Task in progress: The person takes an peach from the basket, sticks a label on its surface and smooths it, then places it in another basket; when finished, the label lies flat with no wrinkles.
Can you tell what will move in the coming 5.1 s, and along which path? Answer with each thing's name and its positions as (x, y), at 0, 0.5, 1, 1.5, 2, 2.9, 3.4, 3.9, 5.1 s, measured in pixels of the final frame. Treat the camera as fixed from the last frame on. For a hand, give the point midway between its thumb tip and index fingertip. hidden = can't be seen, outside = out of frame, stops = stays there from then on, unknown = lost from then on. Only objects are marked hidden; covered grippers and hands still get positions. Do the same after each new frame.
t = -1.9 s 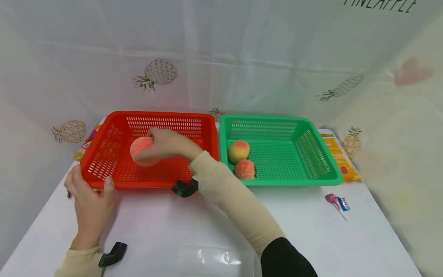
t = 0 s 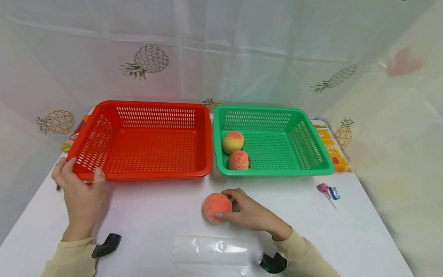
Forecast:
speckled pink and yellow peach: (217, 209) (224, 201) (225, 199) (225, 199) (225, 199) (225, 199) (225, 199) (226, 200) (232, 213)
round black and gold label: (246, 269) (246, 269) (246, 269) (246, 269) (232, 233) (231, 236) (232, 236) (245, 218) (244, 206)
glossy white label backing sheet: (210, 250) (210, 250) (210, 250) (227, 241) (214, 223) (205, 246) (200, 250) stops
left hand: (80, 166) (76, 168) (210, 229) (219, 244) (212, 236) (203, 250) (216, 214) (231, 204) (237, 203)
right hand: (220, 207) (232, 196) (242, 197) (247, 246) (239, 244) (233, 235) (235, 240) (243, 224) (244, 208)

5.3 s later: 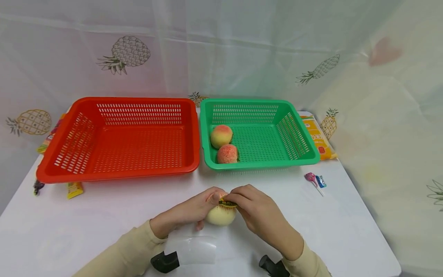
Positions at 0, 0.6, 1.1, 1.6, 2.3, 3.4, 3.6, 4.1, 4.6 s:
speckled pink and yellow peach: (221, 209) (220, 200) (219, 201) (216, 186) (223, 193) (223, 189) (225, 176) (255, 142) hidden
round black and gold label: (228, 203) (225, 195) (225, 189) (221, 182) (231, 191) (229, 184) (235, 176) (267, 142) hidden
left hand: (226, 197) (221, 189) (223, 190) (217, 178) (224, 188) (222, 184) (234, 175) (264, 140) unknown
right hand: (231, 204) (219, 206) (222, 207) (230, 186) (222, 183) (266, 167) (307, 151) (317, 148) unknown

